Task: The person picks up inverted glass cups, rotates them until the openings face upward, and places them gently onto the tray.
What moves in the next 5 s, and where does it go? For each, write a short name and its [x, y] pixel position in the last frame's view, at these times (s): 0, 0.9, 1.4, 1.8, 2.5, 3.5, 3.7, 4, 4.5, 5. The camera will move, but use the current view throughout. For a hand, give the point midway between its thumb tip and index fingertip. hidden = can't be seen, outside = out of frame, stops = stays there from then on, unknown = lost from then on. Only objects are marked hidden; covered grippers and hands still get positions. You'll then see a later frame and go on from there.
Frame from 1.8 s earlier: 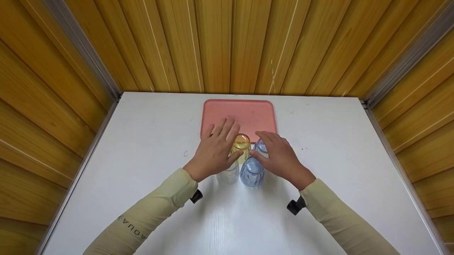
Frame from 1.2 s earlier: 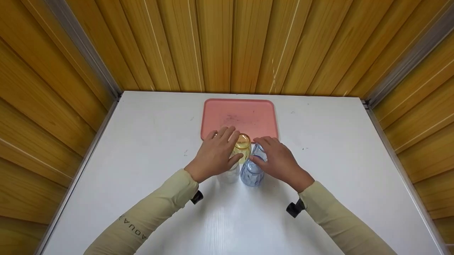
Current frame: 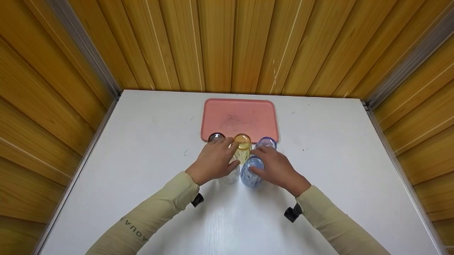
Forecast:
left hand: [242, 156] [241, 163] [241, 164] [240, 166] [239, 170] [238, 170] [238, 170] [237, 168] stops
right hand: [253, 164] [252, 167] [252, 167] [252, 168] [252, 168] [251, 167] [251, 167] [250, 166] [247, 165] [244, 166]

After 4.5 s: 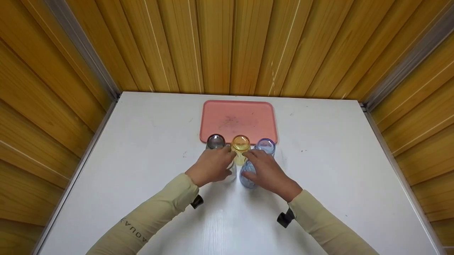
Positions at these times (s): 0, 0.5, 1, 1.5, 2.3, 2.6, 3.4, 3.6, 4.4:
clear colorless glass cup: [228, 169] [229, 168] [230, 166] [232, 165] [233, 165] [234, 165] [235, 165] stops
right hand: [245, 166] [242, 167] [240, 168] [238, 167] [236, 168] [235, 167] [235, 167] stops

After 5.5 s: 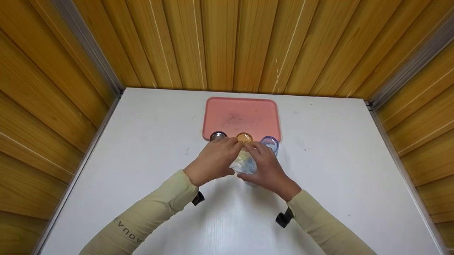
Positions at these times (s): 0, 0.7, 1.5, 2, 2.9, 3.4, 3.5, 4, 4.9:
clear colorless glass cup: [240, 159] [240, 157] [242, 154] [241, 153] [243, 153] stops
left hand: [241, 163] [239, 160] [243, 158] [243, 157] [249, 157] stops
right hand: [243, 161] [245, 159] [250, 158] [251, 158] [251, 158] [251, 156] stops

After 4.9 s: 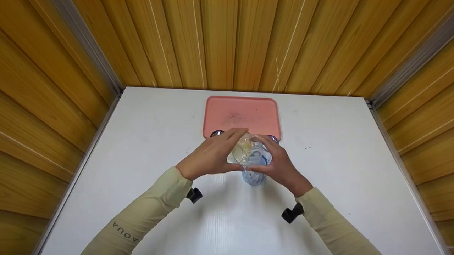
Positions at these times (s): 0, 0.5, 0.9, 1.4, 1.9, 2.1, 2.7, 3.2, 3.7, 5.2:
clear colorless glass cup: [247, 151] [246, 151] [245, 150] [245, 148] [242, 146] [241, 145] [240, 139] [238, 132] [235, 127] [231, 118]
left hand: [250, 153] [253, 153] [254, 155] [254, 157] [250, 154] [248, 152] [247, 144] [248, 138] [244, 134] [240, 122]
right hand: [253, 154] [253, 153] [253, 153] [252, 153] [255, 152] [255, 154] [256, 162] [256, 166] stops

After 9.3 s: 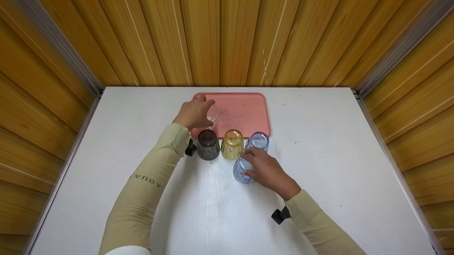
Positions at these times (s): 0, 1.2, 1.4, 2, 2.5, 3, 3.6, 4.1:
left hand: [217, 117] [216, 118] [217, 119] [216, 118] [216, 117] [213, 121] [213, 127] [215, 133]

